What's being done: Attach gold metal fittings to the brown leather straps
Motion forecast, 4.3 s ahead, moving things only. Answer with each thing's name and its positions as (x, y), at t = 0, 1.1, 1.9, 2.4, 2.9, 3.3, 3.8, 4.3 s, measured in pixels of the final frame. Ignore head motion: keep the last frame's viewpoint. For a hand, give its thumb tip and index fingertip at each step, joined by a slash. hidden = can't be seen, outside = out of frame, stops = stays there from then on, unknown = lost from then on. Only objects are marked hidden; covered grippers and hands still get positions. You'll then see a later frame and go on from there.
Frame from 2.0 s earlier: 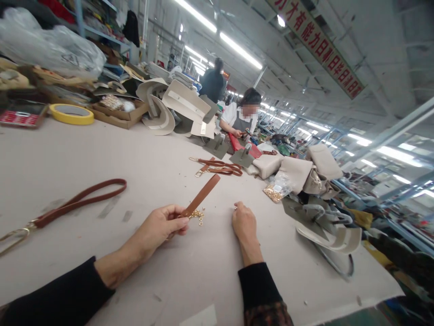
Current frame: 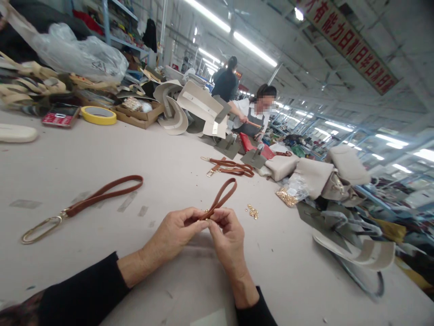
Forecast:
brown leather loop strap with gold clasp: (218, 200) (224, 214) outside hidden hidden hidden hidden hidden
brown leather loop strap with gold clasp: (96, 197) (96, 197) (96, 197) (110, 190) (122, 184) (199, 182) (206, 188) (210, 202)
left hand: (209, 222)/(213, 219) (207, 225)/(212, 223) (183, 203)/(181, 193) unknown
right hand: (209, 221)/(212, 218) (204, 226)/(199, 219) outside outside outside/(292, 312) (204, 239)/(204, 223) (213, 218)/(208, 216) (206, 218)/(205, 217)

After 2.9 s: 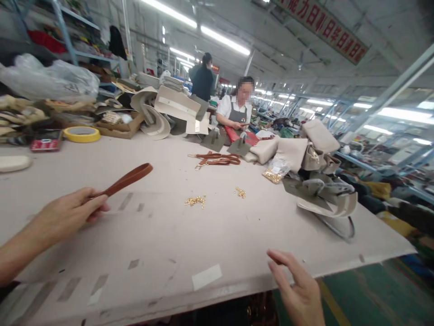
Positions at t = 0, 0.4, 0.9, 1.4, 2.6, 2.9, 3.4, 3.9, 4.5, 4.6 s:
brown leather loop strap with gold clasp: (117, 187) (182, 173) (189, 176) (194, 187) (199, 189) (195, 185) (195, 182) (193, 181) (196, 186) (197, 187)
left hand: (111, 192)/(103, 205) (176, 182)/(176, 186) (180, 190)/(186, 189) (190, 201)/(196, 193) (190, 205)/(198, 203) (189, 201)/(192, 200) (184, 191)/(191, 190) (188, 197)/(189, 196) (185, 198)/(188, 200) (185, 199)/(188, 201)
right hand: (271, 265)/(269, 255) (197, 219)/(195, 207) (198, 199)/(195, 199) (192, 200)/(192, 200) (192, 204)/(197, 206) (208, 194)/(210, 194) (236, 191)/(234, 188) (235, 191)/(232, 189) (196, 199)/(188, 201) (196, 200)/(187, 202)

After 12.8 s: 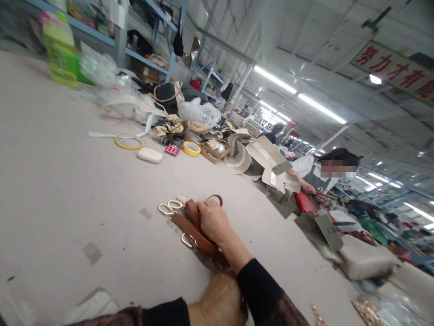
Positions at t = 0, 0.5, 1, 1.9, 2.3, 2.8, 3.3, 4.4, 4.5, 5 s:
bunch of brown leather straps: (197, 226) (174, 240) stops
brown leather strap with gold clasp: hidden (194, 263) (219, 253) (226, 292) (226, 295) (235, 305) (235, 312) (239, 316) (240, 317) outside
right hand: (202, 212)/(195, 209) (200, 233)/(196, 231) (232, 255)/(228, 252) outside/(256, 314) (262, 313)/(253, 301) (286, 311)/(276, 295) (275, 289)/(268, 289) (270, 305)/(264, 305) (270, 306)/(265, 307) (272, 311)/(274, 313)

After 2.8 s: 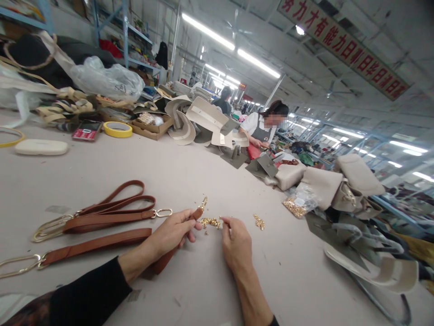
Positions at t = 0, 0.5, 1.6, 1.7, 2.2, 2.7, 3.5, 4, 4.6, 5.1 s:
brown leather strap with gold clasp: (176, 239) (176, 244) (179, 244) (180, 244) (182, 254) (184, 251) (178, 266) (183, 250) (185, 245) (190, 238)
left hand: (198, 222)/(201, 224) (201, 224)/(204, 224) (202, 231)/(211, 227) (201, 231)/(211, 227) (204, 233)/(212, 225) (207, 229)/(213, 227) (204, 235)/(211, 240) (206, 231)/(214, 227) (203, 229)/(211, 221) (202, 235)/(211, 221)
right hand: (225, 225)/(219, 220) (222, 217)/(218, 220) (206, 226)/(203, 229) (206, 227)/(204, 230) (206, 229)/(209, 229) (207, 225)/(206, 224) (202, 229)/(195, 228) (210, 224)/(208, 226) (205, 229)/(207, 231) (203, 229)/(210, 232)

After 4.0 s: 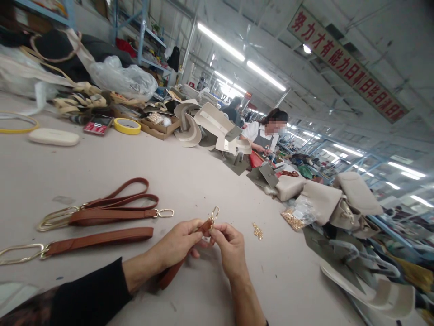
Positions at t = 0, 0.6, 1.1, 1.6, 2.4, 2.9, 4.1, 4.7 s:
brown leather strap with gold clasp: (184, 253) (186, 248) (192, 242) (183, 247) (183, 256) (184, 256) (190, 246) (184, 254)
left hand: (208, 236)/(215, 232) (205, 234)/(213, 226) (204, 239)/(212, 226) (202, 220)/(204, 216) (213, 237)/(213, 234) (212, 236)/(215, 235) (207, 235)/(216, 236) (212, 239)/(215, 244)
right hand: (213, 229)/(210, 231) (207, 233)/(209, 236) (205, 233)/(212, 237) (253, 221)/(250, 216) (247, 250)/(241, 245) (237, 248)/(232, 250) (214, 239)/(211, 238) (216, 239)/(216, 237)

